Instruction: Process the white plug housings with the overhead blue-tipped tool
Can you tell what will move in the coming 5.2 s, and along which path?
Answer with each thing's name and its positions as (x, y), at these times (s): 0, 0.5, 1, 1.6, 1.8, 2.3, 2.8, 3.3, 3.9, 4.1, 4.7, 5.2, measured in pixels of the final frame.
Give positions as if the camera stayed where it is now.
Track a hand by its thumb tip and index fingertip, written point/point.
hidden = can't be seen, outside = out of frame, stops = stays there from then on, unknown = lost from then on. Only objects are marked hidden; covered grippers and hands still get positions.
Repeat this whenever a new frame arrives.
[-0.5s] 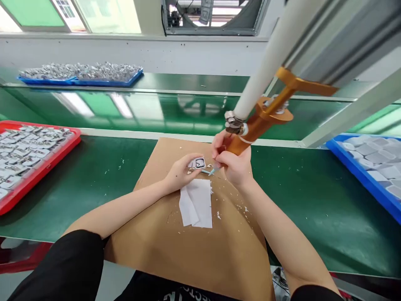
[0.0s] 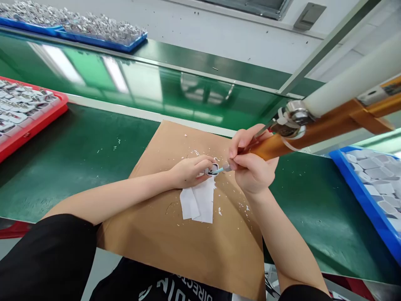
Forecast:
orange overhead tool with blue tip: (313, 132) (313, 130) (311, 130) (310, 129) (310, 129) (309, 127) (310, 126) (308, 127) (316, 119) (310, 121) (320, 117) (320, 121)
white plug housing: (211, 169) (209, 169) (208, 170) (207, 170) (206, 170) (204, 169) (204, 170) (204, 170) (202, 125) (195, 112) (182, 104) (182, 104)
left hand: (208, 174)/(210, 172) (212, 176)/(208, 170) (213, 175)/(218, 164) (213, 176)/(218, 164) (213, 176)/(218, 164) (208, 174)/(214, 164) (208, 173)/(213, 165) (207, 174)/(212, 165) (200, 128)/(202, 120) (193, 114)/(193, 104) (191, 152)/(196, 153) (194, 157)/(198, 152)

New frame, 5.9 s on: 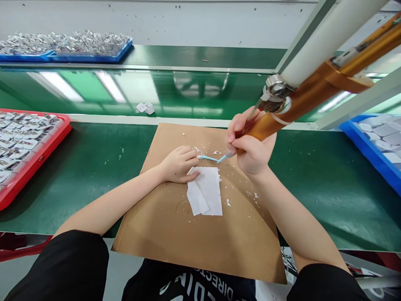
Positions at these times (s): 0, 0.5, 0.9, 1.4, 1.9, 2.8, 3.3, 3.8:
white paper sheet: (204, 191) (204, 190) (203, 183) (201, 182) (199, 179) (198, 180) (199, 179) (194, 178)
left hand: (199, 170)/(194, 167) (197, 167)/(195, 169) (197, 162)/(197, 163) (198, 161)/(196, 164) (193, 152)/(191, 157) (206, 191)/(215, 183) (198, 209)/(218, 177) (197, 191)/(209, 179)

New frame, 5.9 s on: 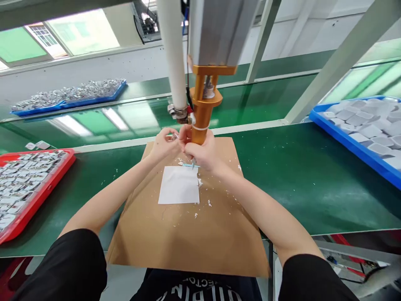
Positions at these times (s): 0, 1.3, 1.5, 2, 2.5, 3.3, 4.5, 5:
orange overhead tool with blue tip: (204, 102) (187, 133) (184, 134) (185, 135) (183, 135) (190, 132) (205, 108) (208, 108)
white plug housing: hidden (172, 176) (170, 177) (171, 176) (169, 176) (168, 177) (170, 136) (160, 128)
right hand: (186, 147)/(185, 139) (170, 157)/(175, 151) (172, 158)/(171, 148) (173, 159)/(175, 148) (171, 158)/(171, 151) (175, 157)/(178, 146) (181, 152)/(181, 142) (181, 152)/(181, 145)

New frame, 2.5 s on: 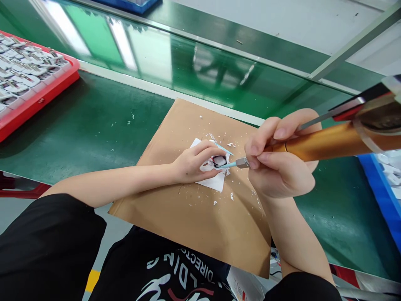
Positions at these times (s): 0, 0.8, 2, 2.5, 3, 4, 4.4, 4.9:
orange overhead tool with blue tip: (360, 136) (361, 134) outside outside outside outside outside outside
white plug housing: (217, 161) (215, 161) (217, 105) (209, 88) stops
left hand: (223, 168)/(227, 156) (218, 166)/(226, 153) (218, 114)/(214, 105) (210, 107)/(212, 104) (216, 133)/(208, 144) (215, 145)/(212, 148) (214, 166)/(225, 161) (214, 174)/(224, 170)
right hand: (259, 150)/(283, 144) (260, 148)/(294, 140) (266, 144)/(287, 133) (266, 145)/(281, 137) (267, 140)/(283, 134) (266, 139)/(285, 132) (267, 140)/(287, 132) (267, 137)/(286, 129)

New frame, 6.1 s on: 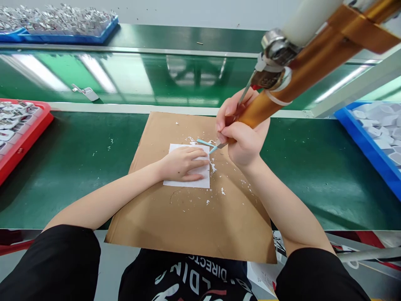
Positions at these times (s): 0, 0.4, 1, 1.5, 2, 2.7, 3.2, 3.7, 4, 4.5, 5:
left hand: (203, 176)/(210, 165) (202, 180)/(212, 166) (203, 184)/(216, 170) (203, 183)/(213, 171) (204, 186)/(216, 169) (204, 189)/(218, 169) (203, 189)/(217, 171) (203, 192)/(217, 175) (204, 188)/(217, 173) (204, 182)/(216, 163) (205, 177)/(212, 156)

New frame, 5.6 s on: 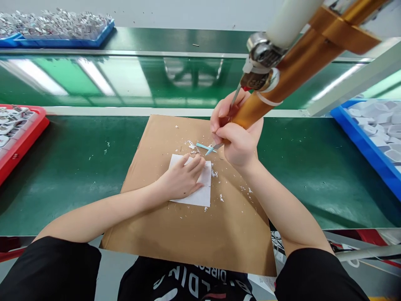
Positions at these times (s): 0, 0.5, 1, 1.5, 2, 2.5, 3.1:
orange overhead tool with blue tip: (296, 64) (295, 64) (295, 63) (292, 65) (292, 65) (294, 64) (274, 74)
left hand: (204, 182)/(204, 163) (205, 188)/(208, 167) (205, 189)/(216, 173) (210, 187)/(215, 167) (212, 198)/(214, 165) (215, 195)/(213, 160) (216, 188)/(211, 157)
right hand: (217, 130)/(227, 119) (217, 130)/(226, 121) (217, 130)/(227, 119) (215, 128)/(225, 119) (220, 127)/(228, 118) (218, 128)/(226, 118) (213, 137)/(219, 127)

